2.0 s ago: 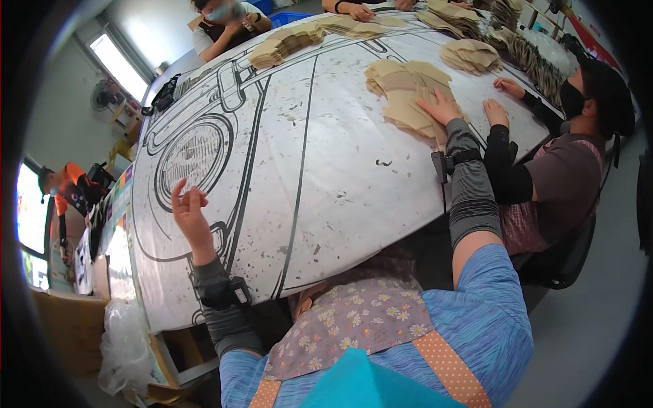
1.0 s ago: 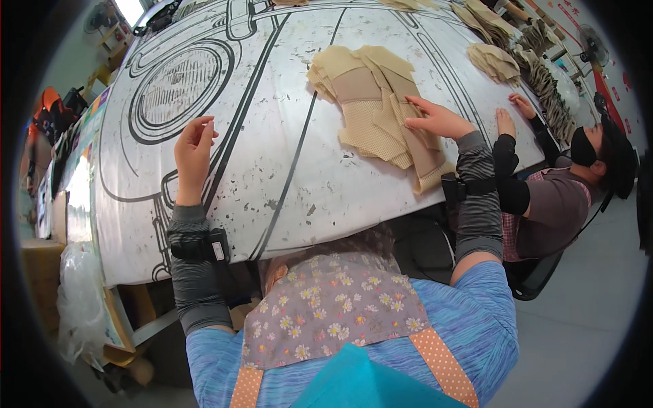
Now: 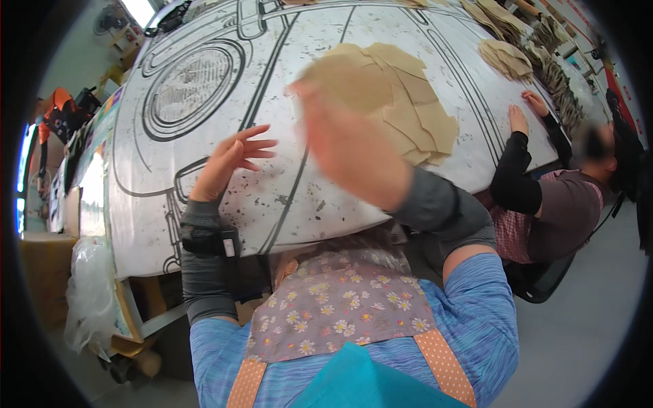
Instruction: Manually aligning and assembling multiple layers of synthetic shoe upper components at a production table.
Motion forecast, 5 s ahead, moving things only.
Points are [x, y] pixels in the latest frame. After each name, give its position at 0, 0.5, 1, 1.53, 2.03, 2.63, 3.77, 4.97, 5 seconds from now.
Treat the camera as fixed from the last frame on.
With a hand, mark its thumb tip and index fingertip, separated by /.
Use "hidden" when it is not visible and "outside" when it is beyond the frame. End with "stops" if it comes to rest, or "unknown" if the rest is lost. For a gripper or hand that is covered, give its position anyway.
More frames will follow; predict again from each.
beige mesh shoe upper with brown center panel: [347, 87] [276, 193] [304, 182] [300, 186] [305, 191] [306, 190] [307, 191] stops
left hand: [244, 139]/[266, 130] [256, 193]/[269, 177] [232, 135]/[238, 135] [215, 128]/[224, 135] [218, 127]/[224, 139] [223, 134]/[227, 137] [225, 136]/[220, 137] [223, 126]/[225, 149] [224, 126]/[226, 150]
right hand: [305, 142]/[306, 97] [278, 188]/[262, 156] [305, 157]/[316, 146] [301, 156]/[306, 152] [304, 161]/[309, 155] [304, 160]/[310, 155] stops

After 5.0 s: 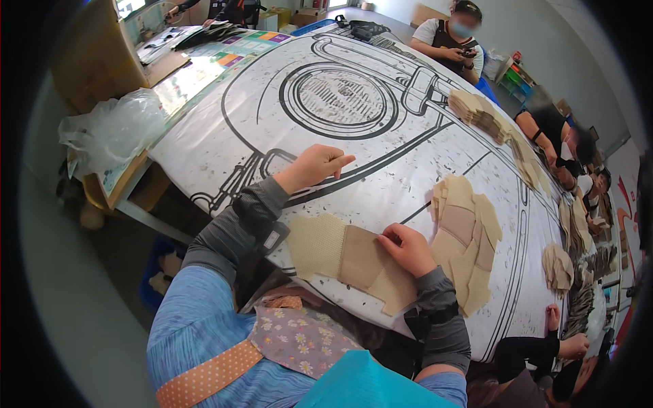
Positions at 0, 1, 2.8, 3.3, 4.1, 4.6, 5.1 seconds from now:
left hand: [349, 156]/[332, 173] [318, 120]/[313, 139] [309, 125]/[315, 140] [311, 126]/[315, 138] [303, 117]/[300, 147] [307, 118]/[300, 144] [306, 118]/[301, 142]

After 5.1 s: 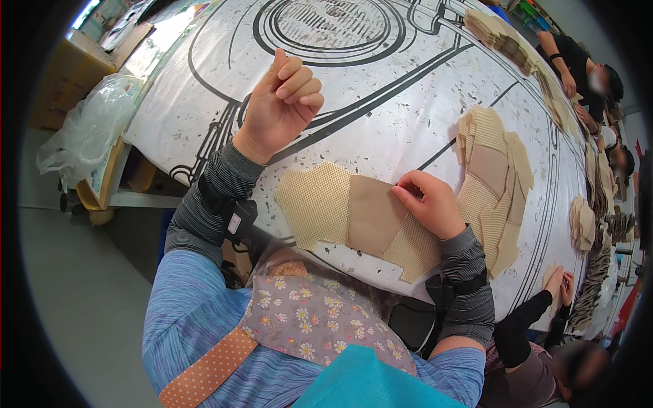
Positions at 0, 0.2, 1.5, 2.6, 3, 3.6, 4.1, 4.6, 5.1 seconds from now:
left hand: [280, 49]/[276, 80] [279, 50]/[279, 74] [283, 51]/[276, 80] [331, 154]/[368, 127] [359, 144]/[376, 121] [368, 172]/[380, 155] [363, 161]/[371, 151] [363, 155]/[369, 146] [356, 41]/[357, 37]
right hand: [396, 190]/[401, 187] [395, 190]/[401, 187] [396, 190]/[401, 187] [399, 190]/[404, 186] [398, 189]/[403, 185] [405, 179]/[410, 177] [393, 193]/[399, 180] [395, 192]/[400, 179] [388, 192]/[392, 183]

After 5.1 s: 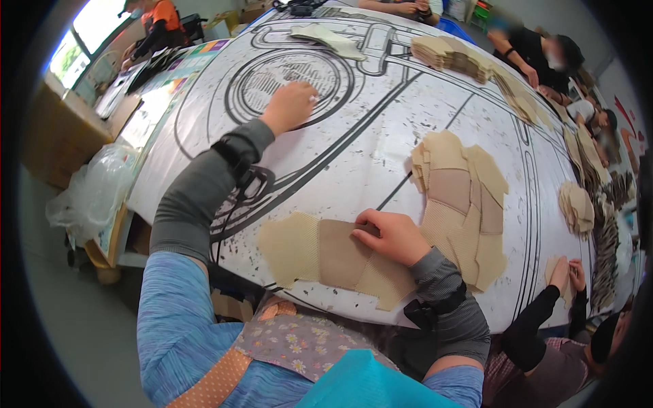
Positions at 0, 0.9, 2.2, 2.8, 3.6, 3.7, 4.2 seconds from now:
beige mesh shoe upper with brown center panel: [342, 255] [338, 252] [337, 251] [344, 245] [355, 263] [361, 265] [352, 260]
white and black shoe upper piece: [332, 43] [332, 43] [447, 125] [483, 196] [501, 202] [502, 213] [562, 316]
left hand: [311, 100]/[313, 96] [313, 60]/[317, 52] [366, 110]/[368, 100] [429, 161]/[433, 153] [498, 219]/[502, 216] [491, 221]/[497, 219] [472, 227]/[482, 228]
right hand: [356, 233]/[360, 224] [350, 225]/[350, 220] [348, 221]/[347, 216] [359, 215]/[361, 212] [363, 226]/[360, 200] [360, 222]/[358, 195] [356, 225]/[355, 197]

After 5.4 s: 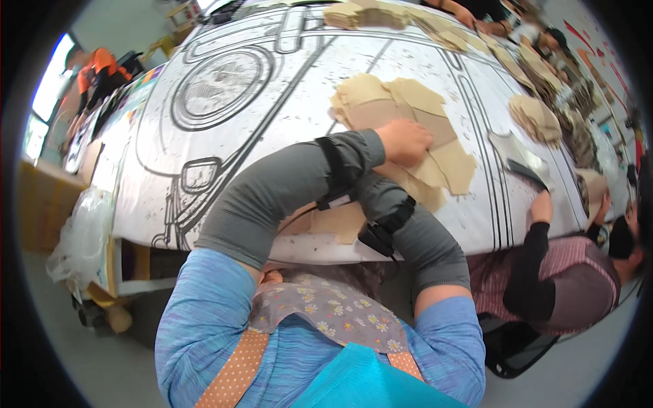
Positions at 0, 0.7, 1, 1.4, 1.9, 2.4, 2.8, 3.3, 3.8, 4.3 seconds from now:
beige mesh shoe upper with brown center panel: [332, 220] [303, 207] [302, 202] [310, 204] stops
left hand: [418, 152]/[420, 149] [376, 148]/[371, 141] [291, 133]/[287, 127] [277, 143]/[274, 140] [268, 130]/[269, 135] [264, 124]/[263, 135] [271, 133]/[269, 141] [272, 138]/[275, 130] stops
right hand: [311, 182]/[304, 158] [305, 174]/[308, 172] [309, 175]/[310, 171] [315, 176]/[316, 171] stops

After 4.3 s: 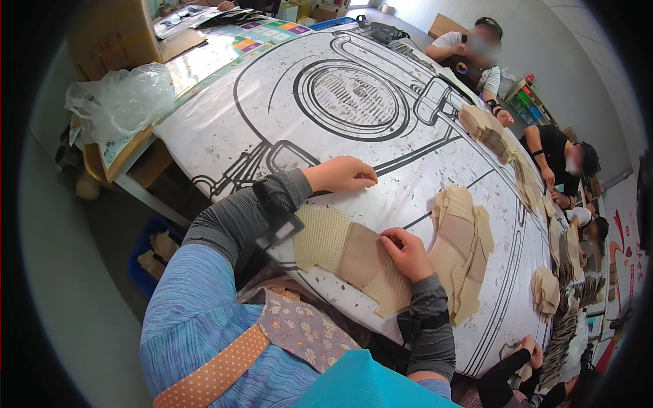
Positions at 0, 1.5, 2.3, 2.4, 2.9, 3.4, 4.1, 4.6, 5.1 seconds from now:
left hand: [368, 186]/[372, 182] [370, 184]/[380, 173] [368, 185]/[375, 180] [368, 185]/[374, 181] [371, 185]/[362, 183] [371, 183]/[351, 180] [373, 178]/[389, 161] [371, 183]/[384, 167] [372, 181]/[381, 174]

